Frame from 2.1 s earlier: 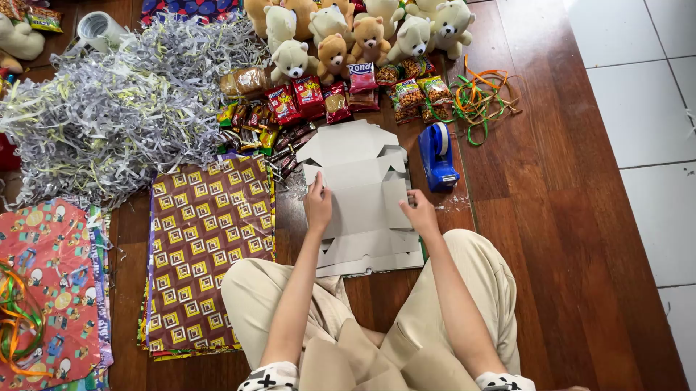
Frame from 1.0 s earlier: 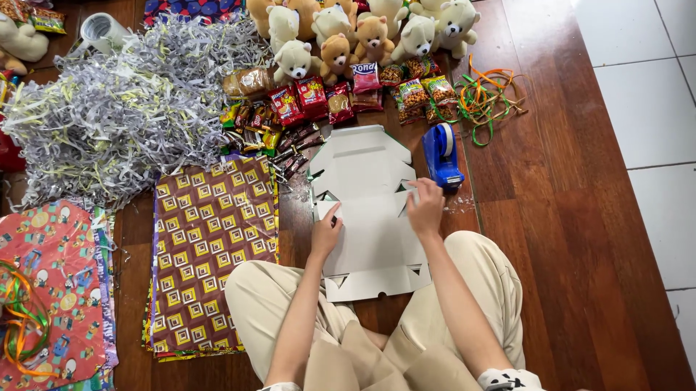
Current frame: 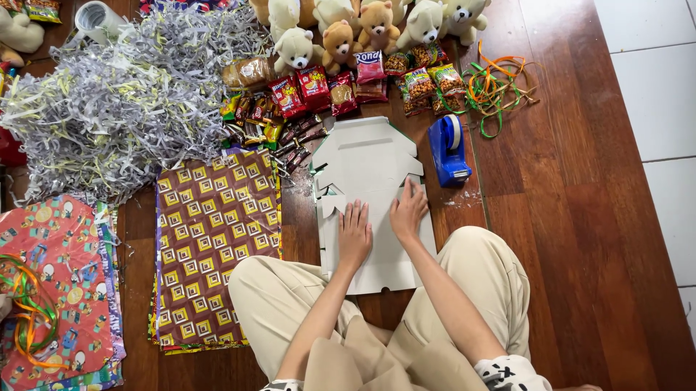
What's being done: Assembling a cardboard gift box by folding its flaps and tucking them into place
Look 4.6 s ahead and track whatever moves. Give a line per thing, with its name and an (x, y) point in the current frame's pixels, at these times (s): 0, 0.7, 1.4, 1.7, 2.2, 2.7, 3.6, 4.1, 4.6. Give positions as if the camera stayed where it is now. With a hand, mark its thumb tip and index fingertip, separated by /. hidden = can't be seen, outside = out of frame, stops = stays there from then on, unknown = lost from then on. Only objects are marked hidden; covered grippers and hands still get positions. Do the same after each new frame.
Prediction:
left hand: (370, 224)/(367, 204) (374, 227)/(369, 205) (383, 213)/(378, 191) (385, 203)/(373, 178) (390, 203)/(385, 179) stops
right hand: (396, 201)/(408, 178) (399, 190)/(399, 175) (388, 199)/(378, 184) (391, 199)/(381, 182) (397, 200)/(393, 180) (398, 198)/(395, 179) (380, 153)/(388, 144) (385, 196)/(395, 180) (388, 208)/(394, 191)

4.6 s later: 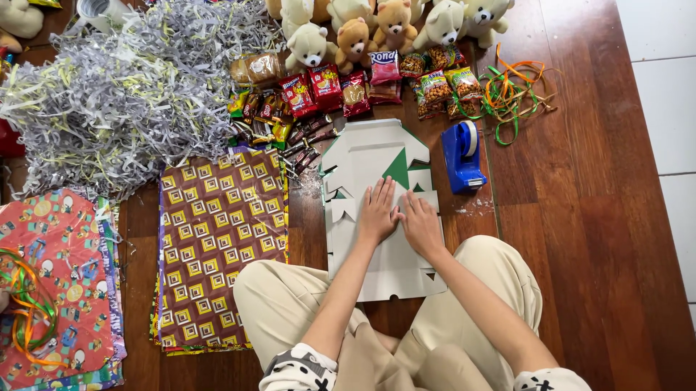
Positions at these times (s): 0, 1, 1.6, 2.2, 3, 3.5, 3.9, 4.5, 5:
right hand: (397, 212)/(403, 195) (394, 165)/(401, 151) (391, 188)/(385, 171) (398, 196)/(396, 183) (393, 163)/(399, 149) (397, 179)/(401, 163) (398, 203)/(402, 191) (390, 161)/(400, 147) (397, 187)/(388, 174)

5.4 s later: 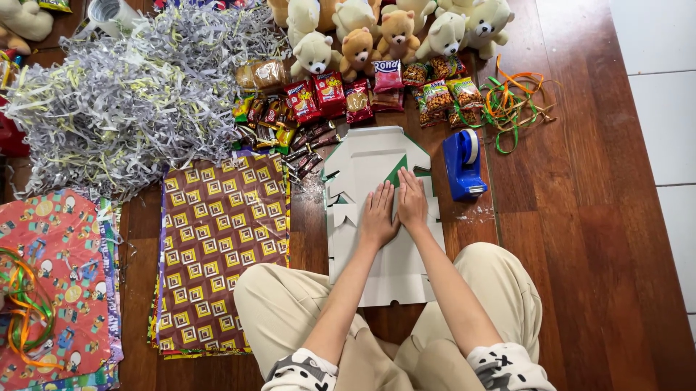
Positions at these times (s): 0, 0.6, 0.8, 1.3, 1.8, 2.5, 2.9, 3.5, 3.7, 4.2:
left hand: (400, 214)/(393, 186) (399, 215)/(394, 187) (396, 214)/(392, 186) (386, 205)/(380, 183) (362, 197)/(349, 182) (360, 189)/(333, 177) (355, 189)/(343, 170) (369, 207)/(363, 186) (370, 208)/(363, 187) (367, 221)/(356, 202)
right hand: (402, 183)/(398, 168) (398, 179)/(399, 163) (400, 196)/(400, 181) (389, 207)/(391, 191) (397, 201)/(412, 183) (397, 198)/(415, 183) (397, 198)/(414, 183) (393, 199)/(416, 183) (376, 208)/(386, 184) (371, 212)/(373, 189)

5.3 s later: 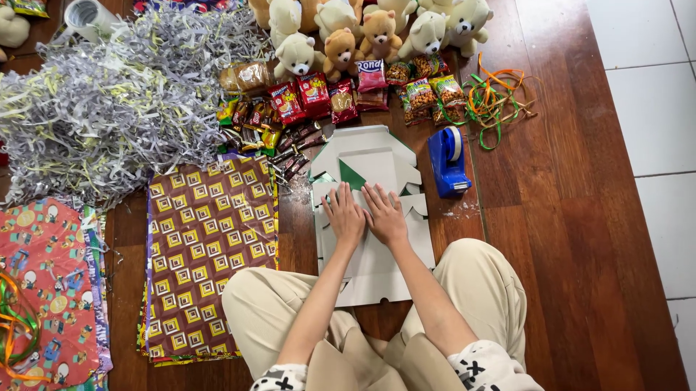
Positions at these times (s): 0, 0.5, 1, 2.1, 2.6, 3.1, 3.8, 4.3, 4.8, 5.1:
left hand: (354, 205)/(347, 184) (355, 189)/(347, 168) (356, 206)/(349, 182) (362, 209)/(361, 189) (366, 193)/(362, 171) (366, 210)/(357, 189) (359, 175)/(344, 155) (361, 196)/(346, 177) (373, 224)/(371, 202) (369, 215)/(369, 193)
right hand: (361, 209)/(361, 188) (362, 209)/(362, 187) (365, 208)/(362, 188) (366, 208)/(363, 187) (368, 208)/(365, 187) (370, 209)/(364, 187) (371, 208)/(364, 185) (371, 208)/(364, 186) (372, 204)/(376, 183) (372, 203)/(376, 182)

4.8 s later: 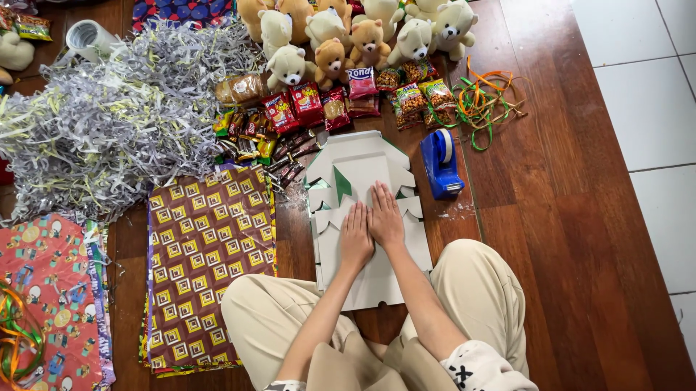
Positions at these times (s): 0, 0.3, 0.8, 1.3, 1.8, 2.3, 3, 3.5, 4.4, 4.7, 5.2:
left hand: (369, 227)/(366, 206) (366, 218)/(364, 196) (362, 207)/(354, 187) (363, 207)/(355, 186) (367, 187)/(358, 165) (370, 177)/(365, 158) (376, 172)/(375, 156) (350, 174)/(352, 159) (339, 178)/(335, 163) (340, 180)/(334, 163) (350, 193)/(345, 172)
right hand: (368, 208)/(371, 186) (368, 206)/(371, 185) (365, 196)/(366, 174) (365, 168)/(374, 147) (377, 175)/(376, 155) (375, 172)/(375, 155) (381, 165)/(382, 153) (379, 164)/(381, 152) (340, 174)/(336, 162) (354, 170)/(349, 159) (373, 178)/(378, 160)

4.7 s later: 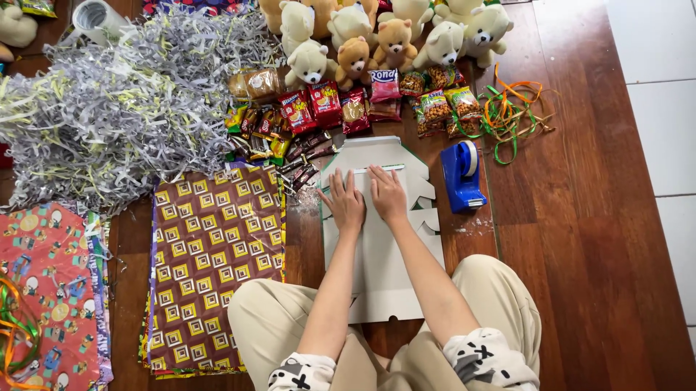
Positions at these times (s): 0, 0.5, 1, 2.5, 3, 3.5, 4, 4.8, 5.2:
flat cardboard gift box, white inside with green printed outside: (381, 242) (382, 244) (386, 247) (387, 247) (388, 245) (386, 234) (387, 250) (384, 255) (385, 255)
left hand: (355, 189)/(351, 171) (365, 203)/(361, 182) (388, 242)/(380, 218) (392, 238)/(383, 216) (391, 260)/(385, 238) (389, 254)/(384, 232) (391, 269)/(382, 250) (380, 265)/(379, 250) (392, 239)/(384, 218)
right hand: (371, 180)/(366, 168) (390, 189)/(397, 171) (385, 208)/(387, 187) (382, 178)/(379, 178) (393, 183)/(393, 184) (380, 162)/(384, 163) (386, 274)/(386, 274) (387, 297)/(380, 286) (389, 266)/(384, 259)

